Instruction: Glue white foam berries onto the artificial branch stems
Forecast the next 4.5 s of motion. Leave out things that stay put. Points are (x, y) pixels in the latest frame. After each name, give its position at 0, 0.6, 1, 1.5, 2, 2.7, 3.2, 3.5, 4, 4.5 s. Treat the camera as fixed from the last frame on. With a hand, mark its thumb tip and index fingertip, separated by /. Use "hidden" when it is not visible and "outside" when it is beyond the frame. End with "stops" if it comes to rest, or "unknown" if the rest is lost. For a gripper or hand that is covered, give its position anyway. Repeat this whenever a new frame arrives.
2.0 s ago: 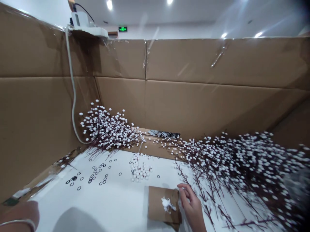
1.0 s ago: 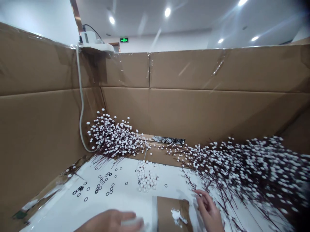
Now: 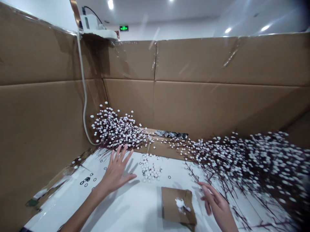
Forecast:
square cardboard glue palette: (178, 206) (178, 205) (181, 206) (179, 197) (178, 191) (181, 194) (163, 177) (159, 178) (159, 184) (185, 205)
glue-tipped cardboard applicator: (187, 201) (187, 200) (190, 201) (188, 190) (186, 182) (190, 186) (171, 168) (167, 169) (168, 176) (194, 198)
left hand: (136, 174)/(133, 151) outside/(169, 185) (173, 231)/(172, 187) (173, 216)/(166, 179) (174, 208)/(163, 174) (175, 213)/(163, 174) (156, 190)/(147, 160) (152, 192)/(143, 162) (151, 200)/(143, 168) (179, 231)/(172, 186)
right hand: (202, 188)/(197, 184) (198, 191)/(193, 183) (206, 185)/(201, 180) (206, 193)/(201, 184) (188, 200)/(183, 197) (192, 204)/(188, 201) (210, 197)/(206, 197) (210, 195)/(207, 196) (179, 197)/(176, 199) (206, 181)/(204, 178)

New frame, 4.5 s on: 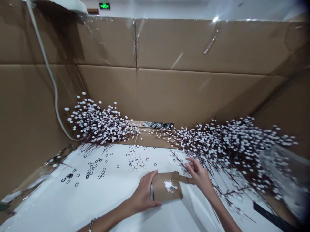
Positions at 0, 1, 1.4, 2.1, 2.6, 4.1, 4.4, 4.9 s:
square cardboard glue palette: (167, 186) (162, 187) (162, 187) (162, 187) (162, 187) (155, 175) stops
glue-tipped cardboard applicator: (175, 180) (171, 181) (171, 181) (171, 181) (171, 181) (165, 172) stops
brown branch with white berries: (179, 161) (179, 161) (179, 161) (177, 159) (177, 154) (147, 150) (151, 150) (153, 153)
left hand: (161, 208)/(157, 172) (129, 181)/(132, 170) (138, 173)/(136, 155) (130, 157)/(129, 162) (144, 166)/(147, 164) (141, 161)/(144, 169) (142, 162)/(145, 169) (143, 164)/(146, 171)
right hand: (186, 164)/(185, 162) (159, 146)/(156, 147) (178, 172)/(175, 175) (182, 164)/(183, 165) (178, 153)/(179, 159) (167, 168)/(169, 174) (166, 164)/(169, 167) (170, 165)/(171, 167)

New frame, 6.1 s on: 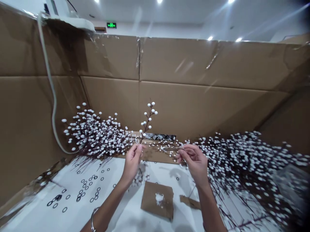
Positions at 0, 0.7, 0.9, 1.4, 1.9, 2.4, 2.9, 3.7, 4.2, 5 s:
glue-tipped cardboard applicator: (172, 149) (173, 144) (166, 146) (164, 146) (164, 146) (164, 146) (165, 147) (186, 140) (183, 140) (183, 141)
brown branch with white berries: (147, 122) (148, 119) (152, 120) (158, 121) (158, 121) (158, 121) (158, 121) (166, 126) (171, 129) (170, 128)
left hand: (142, 145)/(144, 150) (138, 142)/(142, 148) (141, 145)/(145, 151) (145, 147)/(148, 154) (145, 147)/(148, 154) (144, 147)/(148, 154) (144, 146)/(148, 153) (150, 150)/(152, 156) (153, 153)/(155, 159) (152, 152)/(154, 158)
right hand: (181, 152)/(182, 148) (179, 151)/(182, 148) (172, 154)/(175, 149) (171, 156)/(173, 150) (171, 156)/(173, 150) (171, 156)/(173, 150) (171, 158)/(173, 151) (188, 151)/(194, 147) (186, 150)/(192, 147) (185, 151)/(190, 147)

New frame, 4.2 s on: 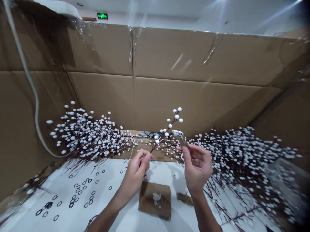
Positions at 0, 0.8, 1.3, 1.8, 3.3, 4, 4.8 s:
glue-tipped cardboard applicator: (181, 140) (180, 140) (182, 139) (192, 136) (194, 136) (196, 135) (208, 133)
brown branch with white berries: (168, 128) (167, 127) (166, 127) (166, 132) (171, 135) (171, 134) (171, 138)
right hand: (184, 150)/(190, 146) (183, 151)/(188, 147) (185, 149)/(191, 146) (194, 147)/(201, 145) (196, 146)/(203, 144) (198, 144)/(205, 143) (211, 142)/(216, 141)

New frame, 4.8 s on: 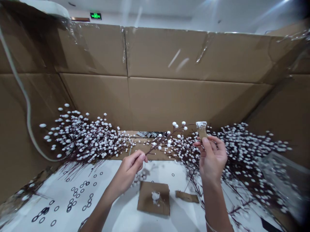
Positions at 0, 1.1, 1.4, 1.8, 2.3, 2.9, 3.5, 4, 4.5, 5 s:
glue-tipped cardboard applicator: (202, 131) (201, 131) (200, 131) (201, 131) (168, 168) (160, 186) stops
brown branch with white berries: (167, 137) (166, 136) (166, 136) (165, 135) (153, 130) (153, 131) (154, 131) (161, 129) (176, 127) (191, 118)
left hand: (144, 155)/(145, 164) (144, 154)/(144, 164) (144, 154)/(144, 163) (143, 154)/(144, 163) (134, 149)/(135, 157) (134, 150)/(136, 157) (135, 150)/(136, 158) (147, 152)/(149, 160) (154, 157)/(159, 164) (133, 161)/(134, 162)
right hand: (205, 139)/(210, 138) (204, 138)/(208, 138) (203, 139)/(207, 138) (204, 139)/(208, 138) (174, 166)/(173, 163) (164, 182)/(163, 182) (167, 184)/(165, 185) (162, 160)/(157, 158) (161, 149)/(158, 150) (181, 142)/(178, 142)

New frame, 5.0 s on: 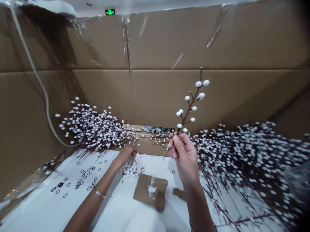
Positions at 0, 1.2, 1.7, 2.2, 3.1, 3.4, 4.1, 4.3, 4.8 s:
brown branch with white berries: (188, 111) (142, 122) (143, 124) (144, 124) (142, 123) (142, 123) (160, 118) (159, 117) (171, 129)
white foam berry: hidden (136, 143) (138, 145) (139, 146) (141, 146) (141, 147) (147, 140) (147, 141) (164, 152)
left hand: (134, 154)/(135, 154) (133, 142)/(135, 140) (135, 143)/(136, 145) (137, 144)/(136, 145) (139, 146)/(136, 147) (139, 146)/(136, 148) (142, 148)/(146, 144) (148, 155)/(153, 156) (156, 161)/(159, 165)
right hand: (175, 137)/(172, 137) (142, 151)/(143, 155) (142, 152)/(145, 156) (142, 151)/(145, 155) (143, 151)/(144, 155) (144, 151)/(144, 155) (150, 145)/(147, 148) (150, 145)/(148, 148) (164, 138)/(165, 137)

